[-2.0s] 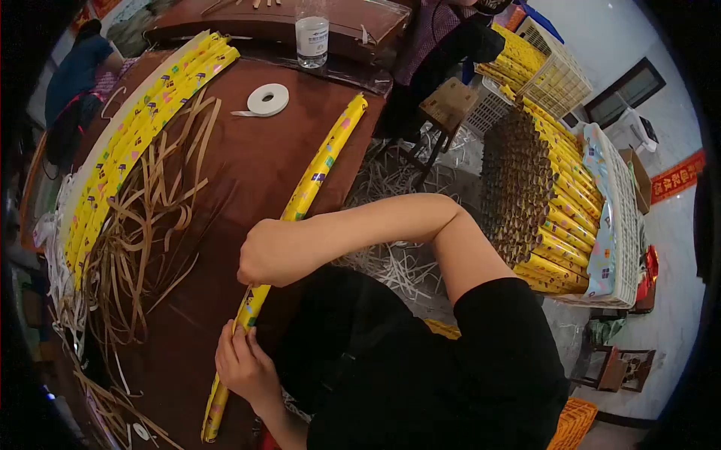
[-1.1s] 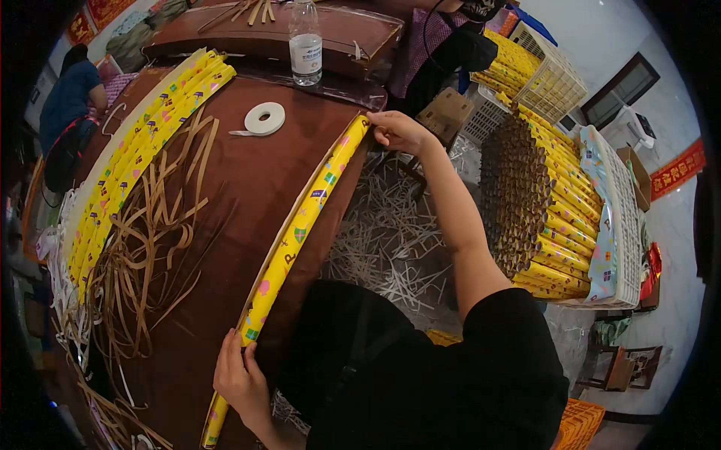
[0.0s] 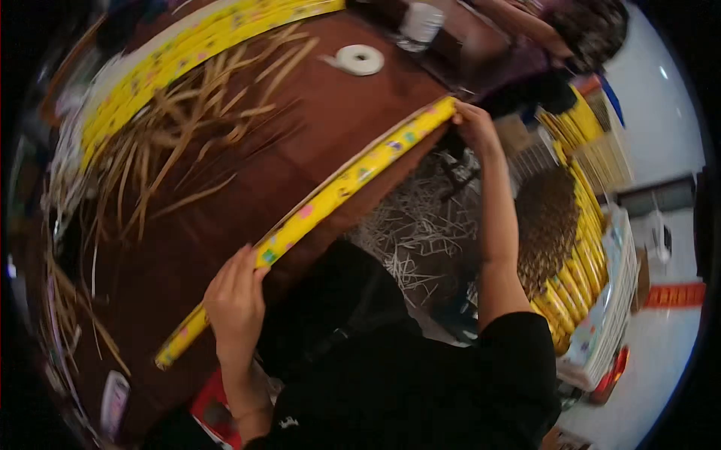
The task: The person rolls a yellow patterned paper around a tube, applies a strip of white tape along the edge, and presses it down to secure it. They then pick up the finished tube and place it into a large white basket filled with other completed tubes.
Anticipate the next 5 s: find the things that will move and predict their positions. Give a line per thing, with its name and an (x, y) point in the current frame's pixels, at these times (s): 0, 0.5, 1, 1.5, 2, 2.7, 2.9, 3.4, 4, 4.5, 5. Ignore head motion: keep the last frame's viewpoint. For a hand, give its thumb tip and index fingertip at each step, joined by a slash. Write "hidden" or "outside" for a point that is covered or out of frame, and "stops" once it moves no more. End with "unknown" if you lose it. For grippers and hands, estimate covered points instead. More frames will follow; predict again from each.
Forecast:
yellow patterned paper tube: (300, 223) (284, 227) (300, 215) (281, 235) (262, 251) (267, 256) (268, 255) (251, 275) (277, 249) (281, 246) (290, 238)
left hand: (259, 265)/(251, 250) (291, 251)/(280, 240) (295, 251)/(285, 244) (266, 264)/(259, 248) (257, 269)/(244, 260) (258, 274)/(252, 260) (258, 277)/(249, 249) (259, 277)/(250, 250) (257, 274)/(251, 248) stops
right hand: (458, 104)/(451, 108) (474, 86)/(461, 95) (475, 85)/(465, 95) (443, 103)/(455, 83) (302, 217)/(271, 204) (312, 235)/(282, 234) (317, 238)/(282, 234) (315, 235)/(282, 234) (300, 255)/(267, 246) (321, 261)/(300, 245) (399, 155)/(387, 172)

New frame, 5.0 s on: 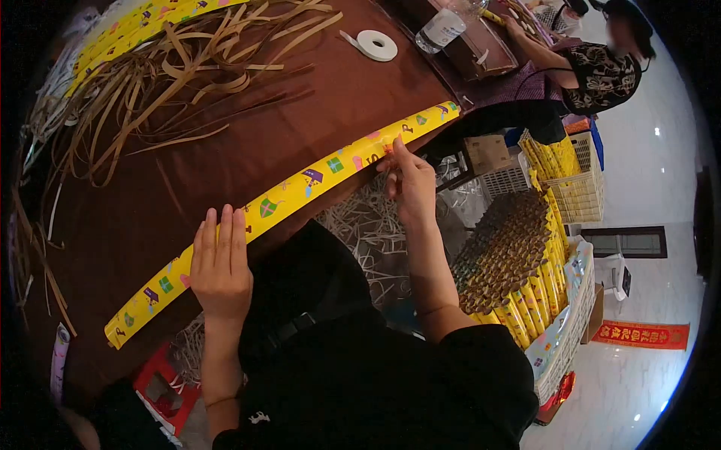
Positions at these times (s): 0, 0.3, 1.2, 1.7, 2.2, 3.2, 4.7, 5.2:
yellow patterned paper tube: (276, 202) (277, 202) (282, 198) (286, 195) (287, 192) (286, 196) (264, 216) (285, 197)
left hand: (228, 238)/(234, 211) (223, 241)/(233, 208) (226, 233)/(235, 207) (226, 235)/(235, 207) (219, 237)/(232, 205) (225, 235)/(233, 208) (218, 252)/(224, 220) (292, 195)/(262, 158)
right hand: (400, 141)/(384, 155) (388, 143)/(383, 156) (440, 137)/(415, 144) (432, 122)/(425, 132) (431, 130)/(423, 134) (362, 196)/(353, 160) (320, 202)/(285, 191) (312, 208)/(291, 195)

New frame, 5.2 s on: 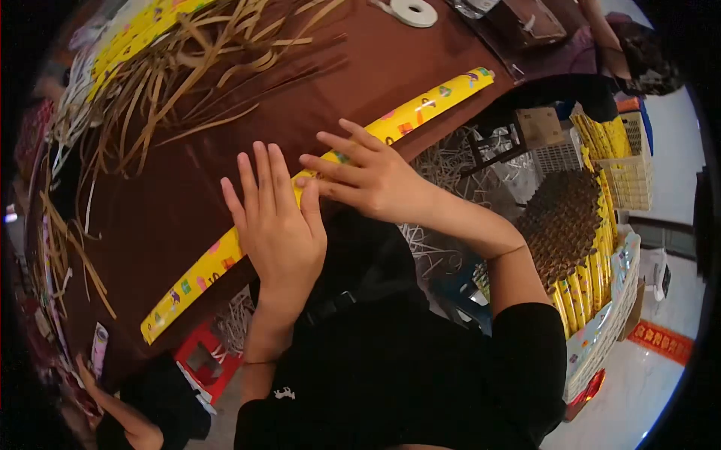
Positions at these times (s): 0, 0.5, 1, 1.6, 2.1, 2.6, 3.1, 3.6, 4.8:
yellow patterned paper tube: (302, 186) (344, 155) (360, 145) (364, 143) (355, 148) (323, 167) (323, 168) (339, 155) (349, 147)
left hand: (308, 184)/(271, 147) (320, 176)/(283, 134) (305, 170)/(281, 134) (304, 171)/(279, 137) (300, 173)/(278, 137) (329, 180)/(282, 135) (310, 174)/(282, 135) (303, 172)/(282, 133) (295, 169)/(277, 133)
right hand: (336, 194)/(309, 182) (341, 226)/(317, 159) (386, 192)/(372, 120) (411, 171)/(404, 105) (460, 114)/(472, 68) (398, 183)/(387, 103) (353, 227)/(337, 144) (441, 135)/(448, 80) (445, 93)/(478, 65)

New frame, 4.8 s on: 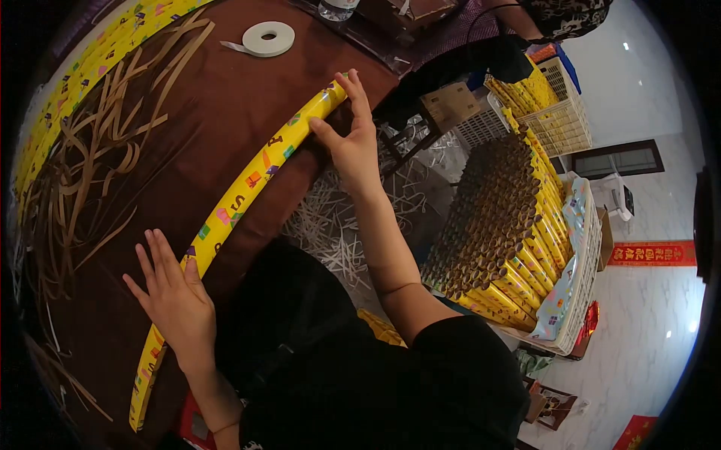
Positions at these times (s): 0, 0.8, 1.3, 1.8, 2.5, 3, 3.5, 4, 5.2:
yellow patterned paper tube: (220, 225) (207, 239) (193, 254) (210, 235) (224, 218) (223, 220) (221, 223) (180, 294) (135, 387)
left hand: (183, 260)/(157, 230) (189, 260)/(153, 229) (185, 293)/(138, 232) (193, 274)/(149, 232) unknown
right hand: (308, 124)/(342, 76) (314, 103)/(364, 69) (228, 297)/(200, 234) (379, 81)/(397, 54) (361, 82)/(363, 82) (363, 83)/(366, 79) (353, 86)/(359, 84) (256, 212)/(226, 173) (131, 368)/(107, 345)

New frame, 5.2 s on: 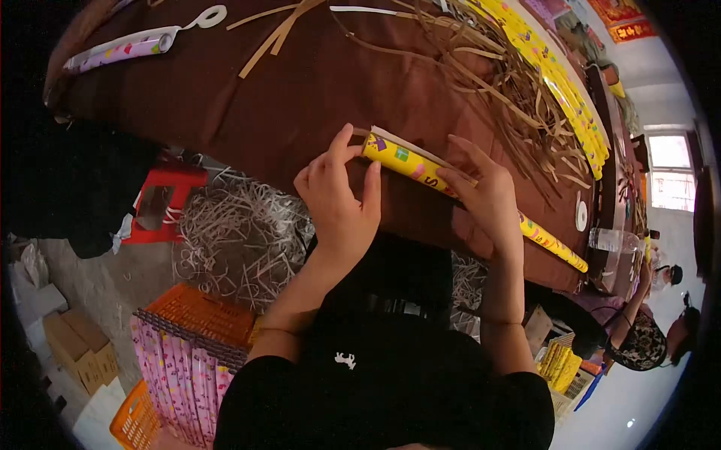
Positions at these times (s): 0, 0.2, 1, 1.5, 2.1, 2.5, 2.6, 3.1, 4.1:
yellow patterned paper tube: (484, 205) (487, 214) (489, 237) (489, 242) (488, 242) (489, 244) (488, 245) (503, 247) (508, 250)
left hand: (375, 167)/(350, 126) (371, 172)/(340, 127) (379, 216)/(350, 164) (383, 203)/(361, 162) (379, 203)/(365, 163) (379, 201)/(365, 163) (376, 202)/(365, 164) (376, 201)/(368, 164) (371, 192)/(359, 158)
right hand: (442, 174)/(452, 141) (436, 192)/(440, 159) (415, 235)/(413, 206) (389, 256)/(411, 213) (425, 276)/(470, 218) (372, 295)/(404, 217) (396, 288)/(433, 223) (533, 273)/(564, 261) (521, 259)/(553, 242)

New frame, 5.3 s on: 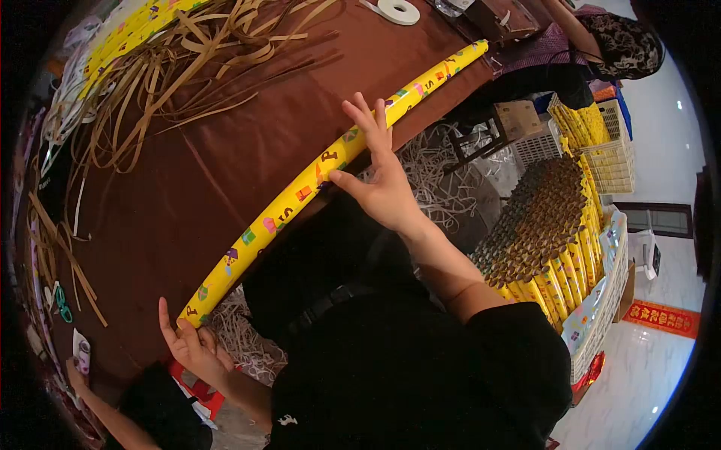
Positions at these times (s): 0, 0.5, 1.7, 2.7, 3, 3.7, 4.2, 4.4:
yellow patterned paper tube: (306, 183) (310, 179) (373, 158) (588, 218) (574, 185) (590, 165) (589, 177) (589, 179)
yellow patterned paper tube: hidden hidden outside outside outside (457, 33) (474, 34) (481, 37)
left hand: (177, 320)/(161, 301) (172, 319)/(157, 302) (128, 280)/(122, 265) (174, 89)/(174, 67) (176, 97)/(173, 74) (230, 80)/(217, 58) (290, 81)/(276, 55) (297, 88)/(282, 60)
right hand: (329, 176)/(345, 107) (325, 192)/(342, 128) (454, 133)/(453, 103) (560, 196)/(551, 191) (570, 172)/(557, 166) (588, 152)/(598, 178) (584, 161)/(592, 172) (583, 161)/(592, 179)

